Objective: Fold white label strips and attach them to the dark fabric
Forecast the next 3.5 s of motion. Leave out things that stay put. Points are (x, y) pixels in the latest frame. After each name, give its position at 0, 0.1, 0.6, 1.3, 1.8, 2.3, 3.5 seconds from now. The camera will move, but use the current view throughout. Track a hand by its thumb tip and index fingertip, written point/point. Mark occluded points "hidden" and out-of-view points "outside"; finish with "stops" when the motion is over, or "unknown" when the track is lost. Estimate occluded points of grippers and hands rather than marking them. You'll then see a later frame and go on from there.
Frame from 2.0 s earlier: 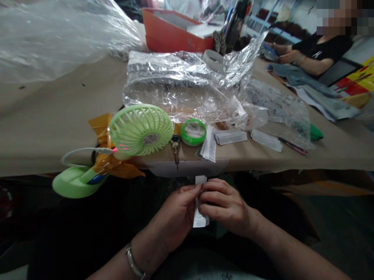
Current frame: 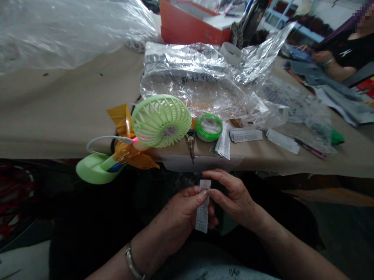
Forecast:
white label strips: (203, 206) (201, 206) (195, 204) (193, 186) (194, 184) (193, 184) hidden
left hand: (210, 192)/(213, 200) (208, 191)/(211, 199) (203, 187)/(208, 199) (189, 173)/(194, 177) (188, 170)/(193, 174) (188, 172)/(194, 176) (230, 172)/(228, 176)
right hand: (209, 192)/(202, 178) (207, 192)/(202, 175) (199, 180)/(201, 184) (197, 171)/(197, 176) (198, 167)/(196, 172) (197, 170)/(195, 169) (232, 199)/(223, 194)

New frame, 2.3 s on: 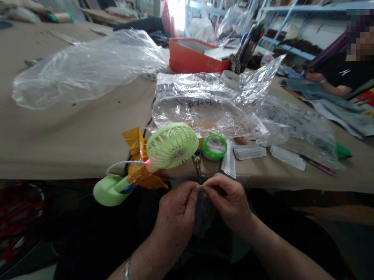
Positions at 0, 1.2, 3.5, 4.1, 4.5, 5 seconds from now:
white label strips: hidden (229, 203) hidden (221, 222) (221, 222) (224, 230)
left hand: (196, 192)/(202, 197) (238, 193)/(236, 196) unknown
right hand: (205, 191)/(203, 190) (241, 223)/(232, 217) (294, 179)/(286, 177) (226, 230)/(223, 236) (228, 231)/(223, 236) (238, 229)/(224, 199)

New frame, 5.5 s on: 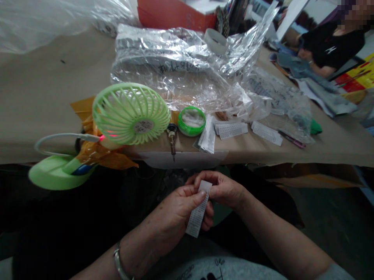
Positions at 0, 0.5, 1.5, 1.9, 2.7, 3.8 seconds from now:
white label strips: (199, 208) (190, 201) (174, 183) (174, 183) (174, 188) hidden
left hand: (209, 190)/(213, 205) (201, 186)/(205, 192) (173, 176)/(179, 175) (170, 169)/(176, 170) (172, 178)/(177, 184) (194, 187)/(197, 188)
right hand: (208, 196)/(198, 188) (196, 190)/(190, 176) (179, 170)/(179, 174) (178, 165)/(178, 170) (184, 178)/(184, 178) (222, 153)/(213, 150)

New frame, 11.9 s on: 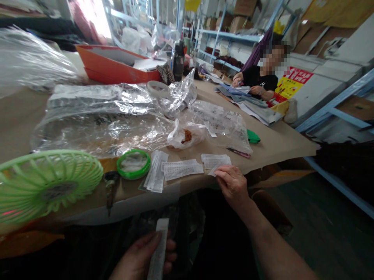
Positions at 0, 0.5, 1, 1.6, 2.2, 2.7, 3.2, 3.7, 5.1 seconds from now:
white label strips: (158, 248) (161, 249) (152, 252) (145, 259) outside outside outside (131, 277) (118, 250)
left hand: (171, 231)/(169, 232) (171, 230)/(174, 229) (156, 232)/(158, 234) (155, 237)/(158, 238) (151, 250)/(160, 263) (142, 252)/(150, 261) (142, 251)/(149, 261) (141, 249)/(150, 256) (121, 243)/(130, 238)
right hand: (220, 174)/(214, 172) (164, 263)/(159, 272) (161, 263)/(156, 269) (152, 275)/outside (151, 268)/(136, 250) (140, 252)/(133, 231) (140, 250)/(131, 236) (141, 249)/(134, 235) (123, 229)/(126, 233)

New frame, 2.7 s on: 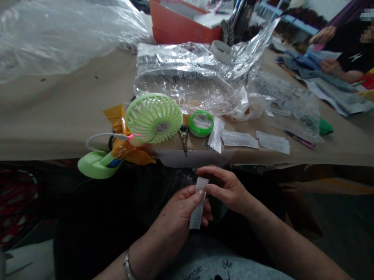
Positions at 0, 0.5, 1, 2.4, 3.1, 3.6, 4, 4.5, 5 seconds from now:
white label strips: (198, 203) (197, 204) (197, 202) (189, 182) (185, 175) (185, 174) (183, 180) hidden hidden
left hand: (206, 189)/(210, 198) (206, 189)/(209, 197) (204, 188)/(209, 195) (191, 178)/(196, 178) (181, 163)/(187, 164) (181, 161)/(187, 163) (181, 175)/(186, 174) (184, 181)/(187, 178) (197, 183)/(200, 184)
right hand: (205, 188)/(198, 174) (203, 188)/(196, 177) (202, 188)/(196, 177) (192, 170)/(194, 173) (190, 160)/(189, 164) (189, 158)/(189, 162) (204, 156)/(201, 159) (223, 131)/(224, 137) (224, 152)/(217, 150)

